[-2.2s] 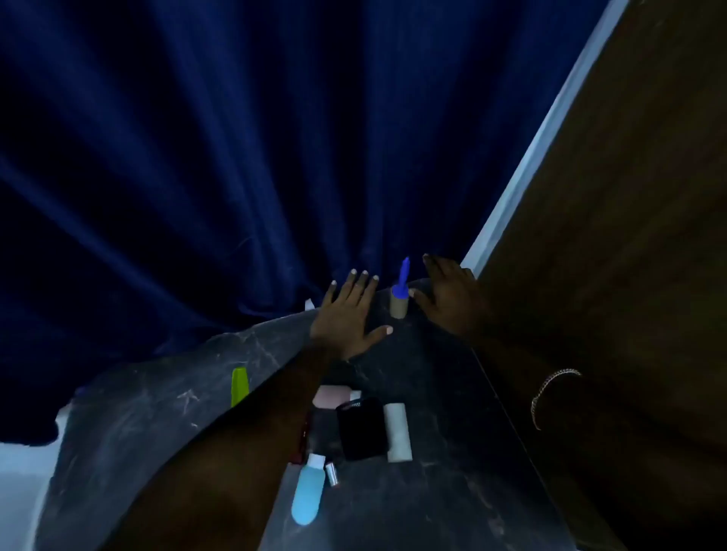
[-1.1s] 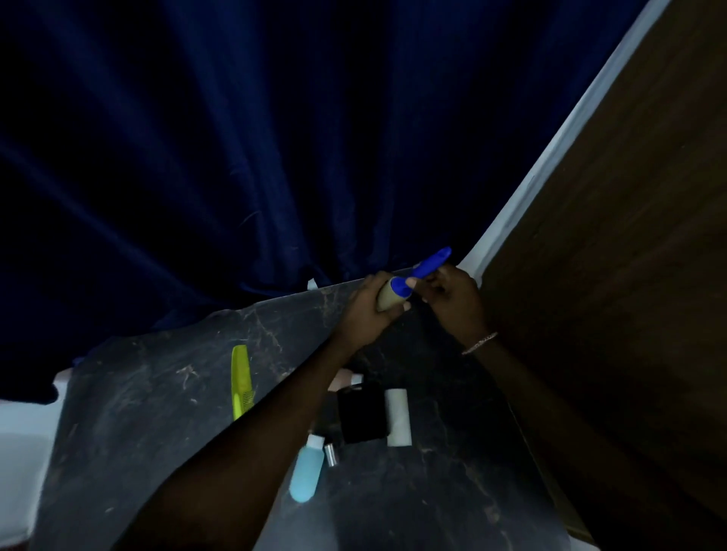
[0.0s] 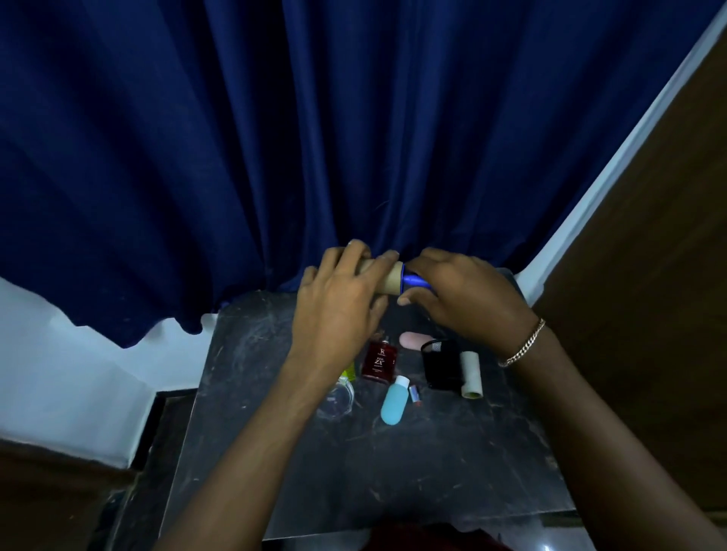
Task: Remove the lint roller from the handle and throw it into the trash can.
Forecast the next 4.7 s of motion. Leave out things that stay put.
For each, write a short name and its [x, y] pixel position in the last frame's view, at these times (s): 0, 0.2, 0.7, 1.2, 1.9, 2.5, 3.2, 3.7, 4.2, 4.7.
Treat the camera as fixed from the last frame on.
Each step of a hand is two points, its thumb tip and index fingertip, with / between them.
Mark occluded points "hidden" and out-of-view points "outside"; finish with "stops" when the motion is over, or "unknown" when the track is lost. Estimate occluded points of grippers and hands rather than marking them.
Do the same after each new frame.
blue lint roller handle: [411, 281] [398, 277] [397, 276] [320, 311] [161, 439] outside outside outside outside [196, 507]
brown cardboard roller tube: [384, 277] [368, 275] [298, 285] [231, 337] outside outside outside outside outside hidden
left hand: [379, 296]/[384, 249] [363, 292]/[368, 246] [308, 300]/[296, 250] [245, 353]/[222, 302] [78, 533]/[39, 526] outside outside outside outside outside/[103, 536]
right hand: [398, 292]/[410, 271] [382, 291]/[389, 264] [405, 296]/[403, 280] [320, 327]/[325, 331] [152, 451]/[163, 461] outside outside outside outside [201, 522]/[204, 534]

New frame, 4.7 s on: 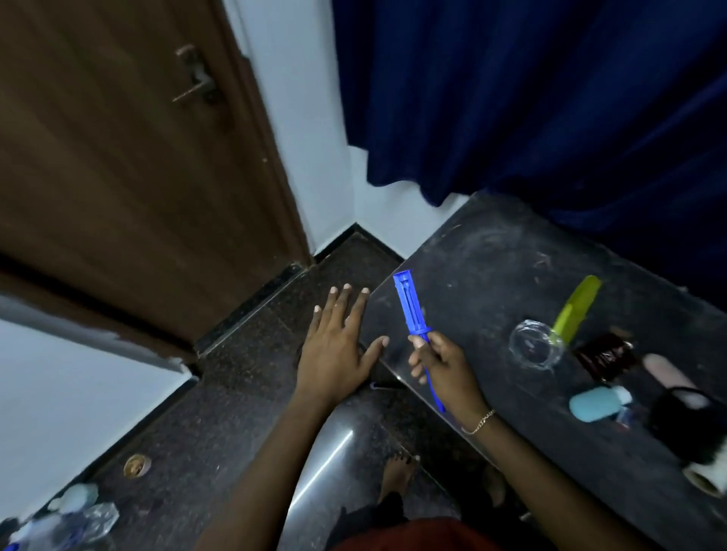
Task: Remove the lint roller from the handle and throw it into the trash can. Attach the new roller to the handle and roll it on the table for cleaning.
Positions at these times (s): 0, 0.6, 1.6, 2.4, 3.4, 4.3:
blue lint roller handle: [417, 327] [644, 354] outside outside outside outside
white lint roller refill: [710, 473] [710, 473] [710, 473] outside outside outside
left hand: [384, 335]/[361, 290] [591, 357]/[591, 299] outside outside outside outside
right hand: [415, 340]/[409, 349] [629, 367]/[621, 367] outside outside outside outside

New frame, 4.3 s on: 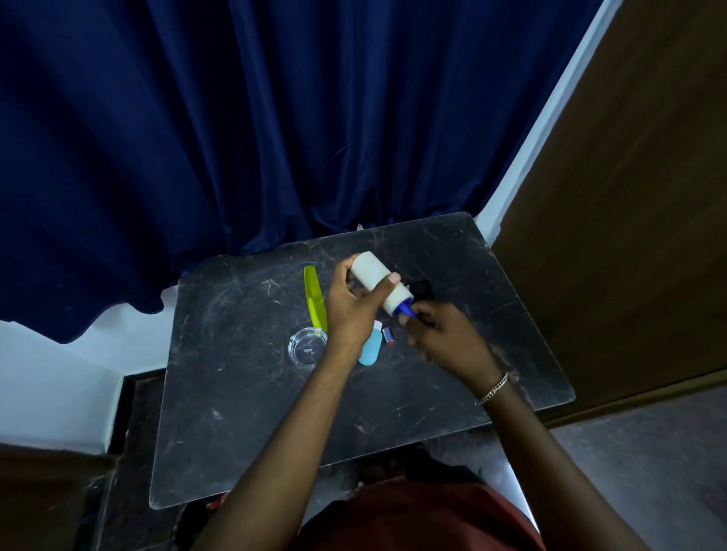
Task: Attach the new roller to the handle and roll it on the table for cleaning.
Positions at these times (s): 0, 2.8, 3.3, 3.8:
blue lint roller handle: [406, 309] [417, 255] [431, 242] [445, 228]
white lint roller refill: [381, 283] [400, 246] [419, 229] [438, 212]
left hand: [397, 275]/[370, 261] [392, 256]/[361, 230] unknown
right hand: [405, 316]/[408, 328] [425, 254]/[425, 263] unknown

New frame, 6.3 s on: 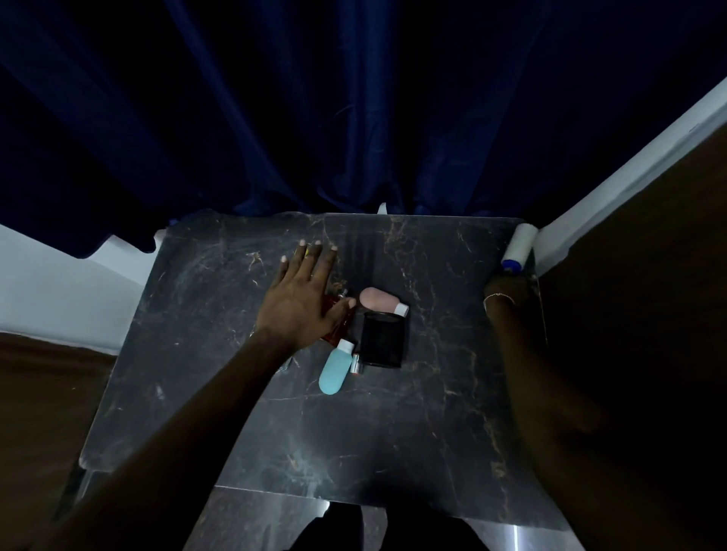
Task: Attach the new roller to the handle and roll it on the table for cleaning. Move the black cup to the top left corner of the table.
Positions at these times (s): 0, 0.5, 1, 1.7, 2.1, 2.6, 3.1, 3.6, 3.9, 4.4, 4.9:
blue lint roller handle: hidden [437, 265] [438, 269] [502, 204] [496, 205] stops
white lint roller refill: hidden [424, 244] [418, 250] [484, 230] stops
black mesh cup: [382, 340] [382, 340] [382, 340] [382, 340] [382, 340] [382, 340] [382, 340] [414, 344] [415, 343] [374, 317] [245, 274]
left hand: [351, 296]/[328, 245] [361, 292]/[342, 242] [399, 276]/[400, 223] [492, 236]/[486, 221] [489, 236]/[485, 219] [483, 237]/[468, 198] [424, 280]/[415, 228] [402, 333]/[386, 323] [410, 342]/[400, 339] [369, 337]/[359, 312] [230, 302]/[222, 273]

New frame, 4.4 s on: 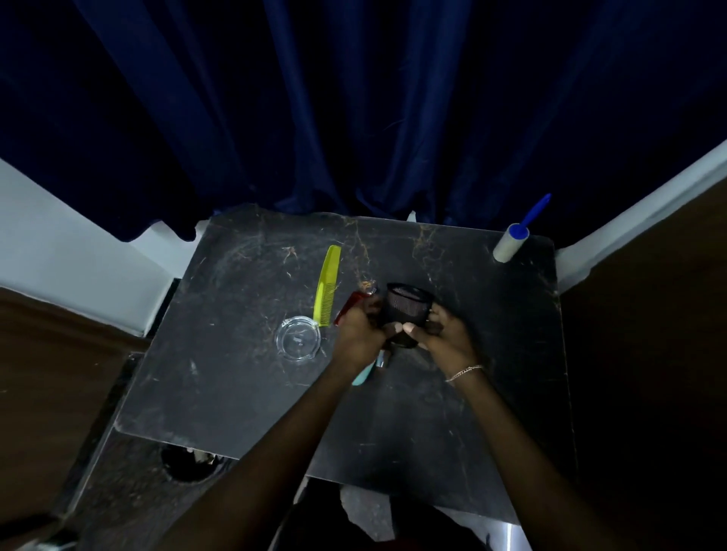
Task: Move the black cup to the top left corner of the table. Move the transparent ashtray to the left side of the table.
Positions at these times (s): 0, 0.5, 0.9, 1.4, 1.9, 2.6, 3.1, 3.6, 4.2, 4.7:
black mesh cup: [406, 312] [287, 264] [230, 228] [223, 218] [225, 222] stops
transparent glass ashtray: [298, 339] [298, 339] [298, 339] [298, 339] [298, 339] [298, 339] [298, 339] [298, 339] [299, 339] [275, 341]
left hand: [401, 330]/[394, 305] [273, 287]/[267, 260] [214, 251]/[204, 215] [217, 233]/[203, 204] [223, 236]/[205, 209] [222, 240]/[201, 210] [197, 270]/[177, 240] [255, 329]/[250, 294] [281, 341]/[278, 329] [253, 348]/[251, 342]
right hand: [408, 330]/[415, 310] [281, 292]/[296, 258] [228, 252]/[240, 223] [229, 237]/[236, 213] [227, 237]/[234, 211] [225, 240]/[238, 207] [223, 262]/[237, 221] [270, 335]/[285, 295] [305, 346]/[320, 345] [291, 350]/[291, 345]

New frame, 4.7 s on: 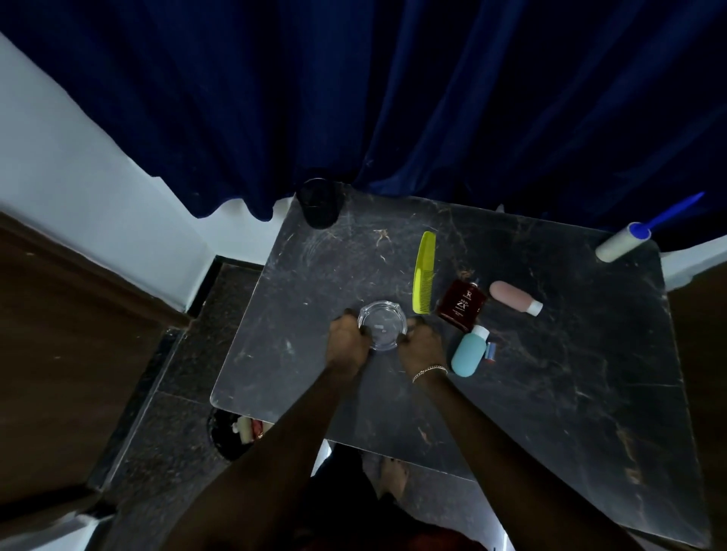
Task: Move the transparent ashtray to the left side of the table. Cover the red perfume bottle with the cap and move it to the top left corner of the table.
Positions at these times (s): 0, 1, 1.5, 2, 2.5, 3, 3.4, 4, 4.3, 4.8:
transparent glass ashtray: [382, 325] [302, 255] stops
red perfume bottle: [461, 303] [461, 303] [461, 303] [461, 303] [461, 303] [461, 303] [461, 301] [460, 307] [460, 295] [452, 319]
left hand: [364, 331]/[358, 324] [283, 262]/[281, 262] [284, 262]/[280, 257] [283, 251]/[277, 257] [305, 274]/[302, 251] [389, 288]/[389, 257] [455, 292]/[449, 269] [463, 304]/[454, 291] [467, 296]/[456, 280] [472, 318]/[465, 300]
right hand: [405, 335]/[402, 330] [317, 257]/[319, 254] [315, 255]/[314, 253] [305, 255]/[316, 252] [321, 273]/[341, 247] [408, 294]/[431, 273] [474, 302]/[489, 288] [474, 305]/[479, 305] [475, 291]/[485, 291] [510, 344]/[508, 340]

